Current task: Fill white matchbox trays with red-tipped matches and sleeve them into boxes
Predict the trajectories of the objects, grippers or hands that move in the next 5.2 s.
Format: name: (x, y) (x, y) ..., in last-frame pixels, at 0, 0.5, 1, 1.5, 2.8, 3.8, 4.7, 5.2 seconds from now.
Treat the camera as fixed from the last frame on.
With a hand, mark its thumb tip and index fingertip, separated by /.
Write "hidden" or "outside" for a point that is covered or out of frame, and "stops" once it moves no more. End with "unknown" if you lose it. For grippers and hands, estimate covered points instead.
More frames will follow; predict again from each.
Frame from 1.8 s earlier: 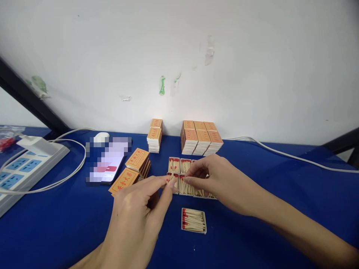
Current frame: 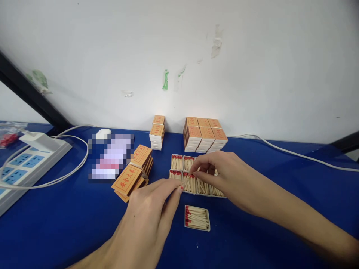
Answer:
few red-tipped matches: (181, 188) (181, 185) (172, 172) (171, 171) (173, 171) (164, 168) (176, 183) (187, 197)
red-tipped match: hidden hidden hidden hidden hidden (174, 162) (190, 153) (186, 157)
left hand: (180, 188)/(192, 191) (180, 187)/(185, 200) (167, 179)/(172, 191) (170, 180)/(169, 201) (177, 180)/(173, 211) (181, 168)/(179, 208) (191, 182)/(185, 221) (199, 196)/(189, 238)
right hand: (191, 168)/(191, 180) (191, 176)/(190, 187) (174, 171)/(179, 180) (176, 175)/(181, 180) (171, 157)/(173, 171) (159, 159)/(171, 158) (184, 146)/(189, 154) (185, 151)/(187, 160)

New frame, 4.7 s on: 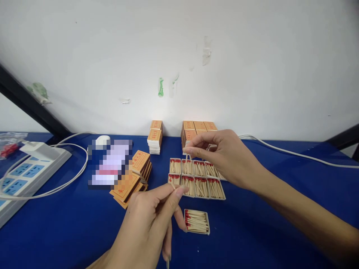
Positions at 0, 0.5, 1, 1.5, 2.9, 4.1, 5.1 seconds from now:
few red-tipped matches: (174, 187) (185, 201) (189, 205) (187, 200) hidden hidden hidden
red-tipped match: (187, 156) (184, 160) (183, 163) (192, 161) (200, 161) hidden hidden
left hand: (188, 185)/(185, 225) (197, 199)/(189, 242) (199, 206)/(193, 247) (197, 203)/(187, 246) (205, 211)/(191, 242) (201, 211)/(191, 245) (188, 212)/(188, 217)
right hand: (180, 150)/(186, 157) (183, 154)/(186, 163) (183, 157)/(184, 166) (187, 154)/(188, 164) (198, 154)/(201, 163) (191, 159)/(185, 163) (214, 175)/(205, 178)

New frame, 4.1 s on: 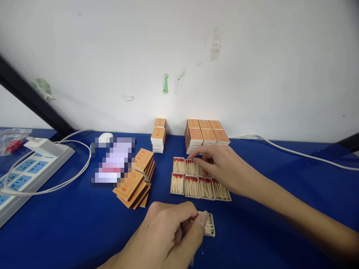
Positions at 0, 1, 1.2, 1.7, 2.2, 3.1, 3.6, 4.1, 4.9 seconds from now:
white tray of matches: (209, 224) (209, 224) (209, 224) (211, 225) (261, 211) (241, 192) (239, 192) (235, 189) (235, 188)
left hand: (207, 212)/(196, 247) (192, 213)/(191, 217) (193, 211)/(192, 215) (189, 208)/(191, 224) (193, 210)/(195, 226) (190, 210)/(197, 229) unknown
right hand: (195, 158)/(189, 162) (220, 176)/(210, 178) (219, 195)/(209, 195) (211, 230)/(217, 230) (251, 214)/(262, 216) (237, 200)/(247, 201) (240, 201)/(246, 193) (236, 198)/(236, 175) (235, 196)/(227, 168)

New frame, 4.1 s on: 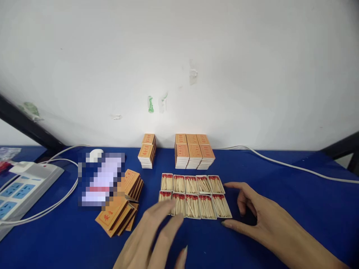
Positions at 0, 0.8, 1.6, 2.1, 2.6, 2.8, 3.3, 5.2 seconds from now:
right hand: (223, 215)/(224, 189) (220, 214)/(215, 183) (221, 215)/(216, 187) (211, 214)/(214, 178) (210, 213)/(214, 178) (210, 212)/(214, 178) (209, 215)/(215, 178) (233, 196)/(229, 176)

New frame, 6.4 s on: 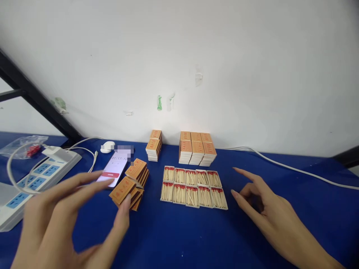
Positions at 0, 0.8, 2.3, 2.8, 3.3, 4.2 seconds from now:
white tray of matches: (219, 198) (219, 198) (219, 198) (219, 198) (219, 198) (227, 198)
orange matchbox sleeve: (122, 190) hidden (206, 240) (206, 240) (206, 240) (197, 235)
right hand: (232, 189)/(231, 169) (231, 191)/(230, 172) (228, 192)/(228, 176) (228, 190)/(229, 175) (225, 193)/(226, 176) (232, 190)/(227, 179)

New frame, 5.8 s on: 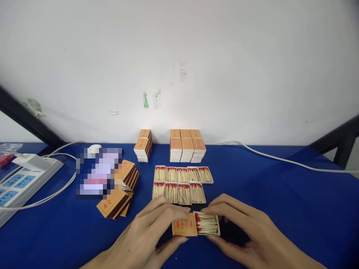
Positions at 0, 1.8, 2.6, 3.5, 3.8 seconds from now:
white tray of matches: (205, 175) (205, 175) (205, 175) (209, 183) (211, 193)
orange matchbox sleeve: (185, 225) (216, 221) (227, 194) (227, 197) (227, 197)
orange matchbox sleeve: (124, 170) (123, 171) hidden (194, 254) (190, 249)
left hand: (182, 234)/(191, 220) (130, 169)/(115, 154) unknown
right hand: (210, 227)/(203, 223) (203, 232)/(209, 205) (219, 199)/(221, 183) (217, 195)/(211, 191) (221, 202)/(217, 203)

